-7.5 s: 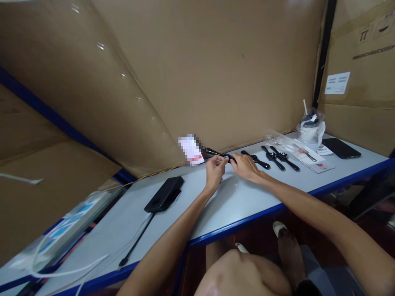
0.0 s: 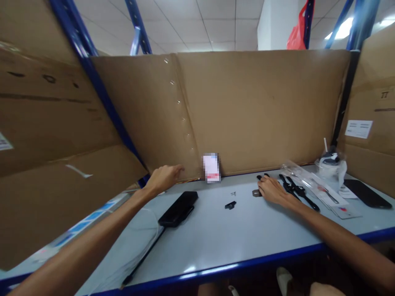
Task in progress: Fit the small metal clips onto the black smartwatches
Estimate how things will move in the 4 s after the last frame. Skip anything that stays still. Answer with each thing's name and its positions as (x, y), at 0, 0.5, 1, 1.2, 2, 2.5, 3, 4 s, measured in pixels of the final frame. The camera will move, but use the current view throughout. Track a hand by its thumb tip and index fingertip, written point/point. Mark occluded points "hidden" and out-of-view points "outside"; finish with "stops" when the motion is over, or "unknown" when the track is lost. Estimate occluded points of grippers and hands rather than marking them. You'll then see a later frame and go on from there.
small square metal plate: (257, 193) (257, 193) (256, 193) (256, 194) (252, 189) (246, 189) (231, 184) (231, 184)
left hand: (178, 175)/(183, 173) (227, 191)/(232, 186) (230, 191)/(231, 193) (234, 192)/(233, 193) (236, 194)/(242, 188) (247, 190)/(240, 194) (229, 184)/(228, 185) (231, 183)/(229, 184)
right hand: (260, 186)/(260, 189) (258, 184)/(258, 181) (258, 195)/(258, 191) (259, 197)/(260, 194) (255, 188)/(254, 187) (247, 190)/(249, 189) (259, 178)/(259, 183) (271, 195)/(273, 193)

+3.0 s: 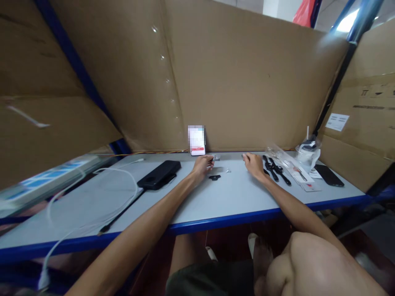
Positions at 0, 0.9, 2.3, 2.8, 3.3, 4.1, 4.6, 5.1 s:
black watch-shaped body: (250, 162) (251, 164) (233, 156) (233, 157) (230, 159) (226, 161) stops
small square metal plate: (216, 158) (217, 157) (221, 161) (227, 163) (231, 159) (227, 164) stops
left hand: (214, 157)/(213, 159) (216, 157)/(214, 158) (228, 161)/(222, 160) (229, 162)/(223, 164) (230, 162)/(226, 163) (232, 159)/(227, 165) (231, 160)/(226, 166) (229, 158)/(225, 167)
right hand: (244, 155)/(244, 160) (253, 171)/(255, 170) (231, 157)/(234, 165) (230, 161)/(231, 163) (230, 161)/(231, 167) (228, 161)/(231, 169) stops

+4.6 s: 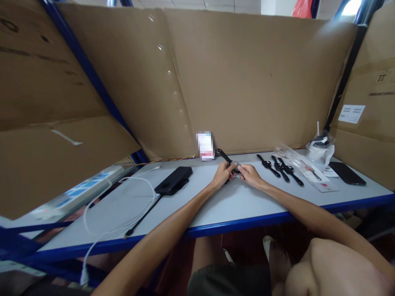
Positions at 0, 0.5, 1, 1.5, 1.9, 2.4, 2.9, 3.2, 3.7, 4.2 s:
black watch-shaped body: (233, 166) (234, 167) (233, 166) (253, 154) (251, 155) (244, 157) (242, 159) (242, 159) (241, 161) (240, 162)
small square metal plate: (235, 169) (235, 169) (234, 169) (252, 156) (250, 156) (244, 158) (243, 159) (243, 159) (242, 161) (241, 162)
small black clip: (225, 181) (225, 181) (225, 181) (225, 181) (226, 179) (230, 164) (227, 161) (227, 162) (231, 163) (231, 163)
left hand: (239, 163)/(234, 169) (237, 161)/(233, 170) (237, 160)/(234, 171) (228, 175)/(226, 174) (224, 185)/(223, 179) (232, 164)/(228, 167) (226, 159)/(224, 162) (227, 164)/(227, 161) (232, 164)/(229, 162) (231, 163)/(226, 163)
right hand: (236, 166)/(240, 175) (237, 167)/(239, 175) (236, 166)/(238, 175) (255, 154)/(253, 161) (254, 156)/(252, 162) (248, 159)/(248, 167) (248, 161)/(246, 169) (247, 161)/(247, 170) (246, 162)/(245, 171) (245, 164)/(245, 172)

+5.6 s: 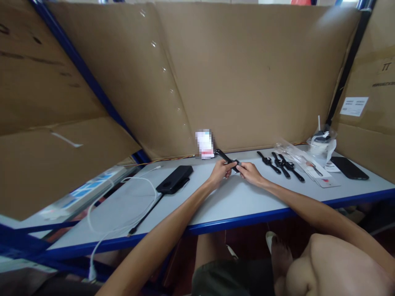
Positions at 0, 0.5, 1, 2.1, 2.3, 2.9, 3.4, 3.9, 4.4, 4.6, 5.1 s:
black watch-shaped body: (233, 164) (237, 160) (237, 159) (251, 149) (250, 150) (247, 153) (245, 155) (239, 161) stops
small black clip: (234, 164) (237, 161) (237, 160) (251, 150) (250, 151) (248, 154) (246, 156) (240, 161) hidden hidden hidden
small silver screw: (237, 171) (237, 171) (237, 171) (237, 171) (237, 171) (238, 170) (239, 171) (237, 161) hidden hidden hidden
left hand: (239, 161)/(232, 167) (236, 160)/(235, 164) (238, 160)/(237, 164) (233, 168)/(234, 166) (236, 173)/(238, 171) (236, 173)/(240, 170) (237, 173)/(239, 174) (236, 164)/(236, 166) (238, 165)/(238, 168) stops
right hand: (237, 166)/(240, 174) (241, 162)/(242, 168) (241, 161)/(242, 168) (253, 151)/(252, 157) unknown

